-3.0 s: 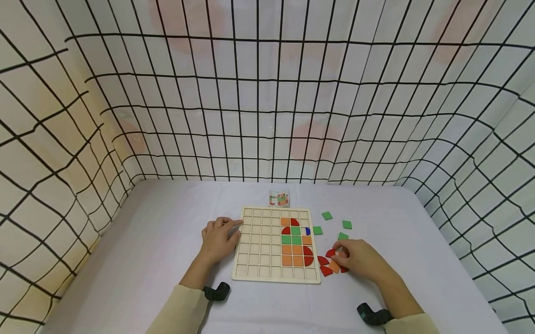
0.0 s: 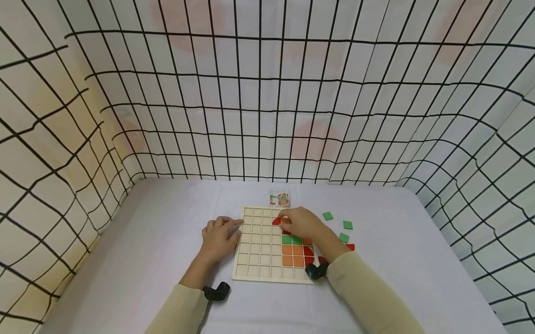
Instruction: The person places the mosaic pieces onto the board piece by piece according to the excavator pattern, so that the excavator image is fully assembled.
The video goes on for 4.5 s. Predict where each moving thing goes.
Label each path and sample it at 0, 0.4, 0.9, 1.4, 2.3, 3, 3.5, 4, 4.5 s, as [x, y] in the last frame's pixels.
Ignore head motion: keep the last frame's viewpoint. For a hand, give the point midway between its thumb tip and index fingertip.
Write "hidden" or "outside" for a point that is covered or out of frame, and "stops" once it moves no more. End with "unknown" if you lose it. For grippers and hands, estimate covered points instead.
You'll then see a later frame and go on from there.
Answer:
green square tile: [318, 231] [318, 231] [318, 231] [318, 231] [319, 227] [289, 231] [276, 229] stops
right hand: [282, 221] [297, 218] [319, 218] [323, 230] [325, 229] [295, 232] [281, 231] stops

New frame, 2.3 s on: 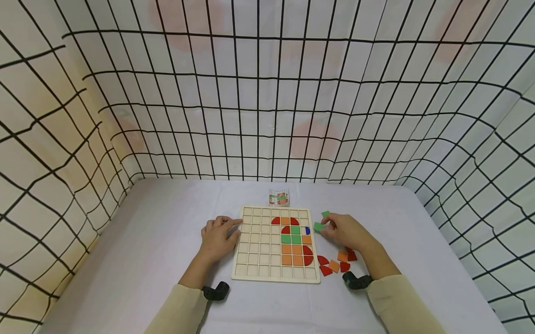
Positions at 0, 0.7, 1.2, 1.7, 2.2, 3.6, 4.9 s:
green square tile: [318, 226] [288, 230] [275, 228] stops
right hand: [324, 228] [294, 231] [281, 230] [282, 230] [282, 228] [331, 214] [326, 221]

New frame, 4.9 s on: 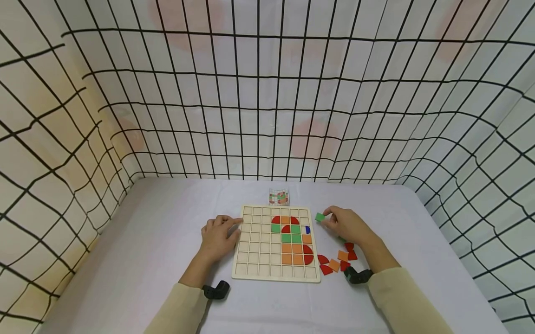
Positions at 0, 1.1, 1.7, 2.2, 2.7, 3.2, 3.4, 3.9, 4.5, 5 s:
green square tile: [320, 217] [287, 233] [277, 238] stops
right hand: [326, 220] [292, 235] [282, 239] [281, 237] [284, 241] [297, 236] [307, 235] [321, 251] [325, 259] [327, 255]

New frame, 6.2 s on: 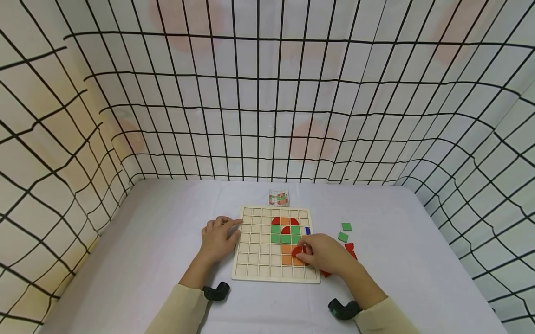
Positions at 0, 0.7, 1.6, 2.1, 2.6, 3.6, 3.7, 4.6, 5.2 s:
red quarter-circle tile: [297, 250] [278, 251] stops
red quarter-circle tile: [349, 247] [349, 247] [349, 247] [349, 247] [349, 247] [349, 247] [348, 248] [338, 247] [318, 249]
right hand: [301, 254] [282, 250] [281, 249] [299, 246] [326, 248] [356, 248] [355, 250] [342, 251] [322, 252]

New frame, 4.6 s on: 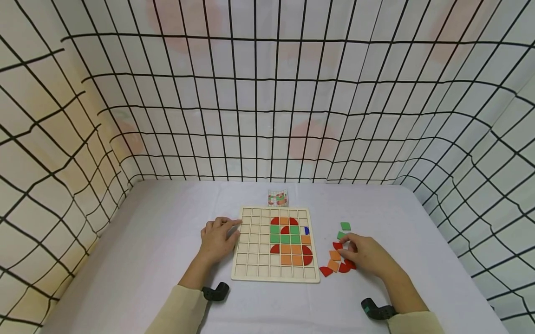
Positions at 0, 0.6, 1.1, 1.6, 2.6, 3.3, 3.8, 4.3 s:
red quarter-circle tile: [338, 246] [317, 249] [295, 254] [279, 260] stops
right hand: [341, 250] [321, 252] [300, 258] [283, 262] [281, 261] [289, 257] [320, 248] [339, 256]

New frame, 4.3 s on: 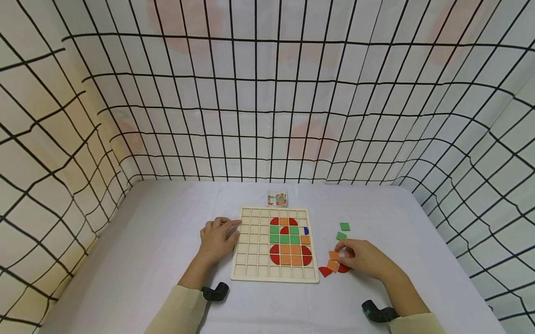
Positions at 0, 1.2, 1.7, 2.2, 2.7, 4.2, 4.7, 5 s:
orange square tile: [334, 255] [308, 244] [287, 240] [272, 232] [266, 229] stops
right hand: [338, 256] [315, 247] [292, 241] [277, 234] [271, 230] [293, 229] [333, 233] [345, 239]

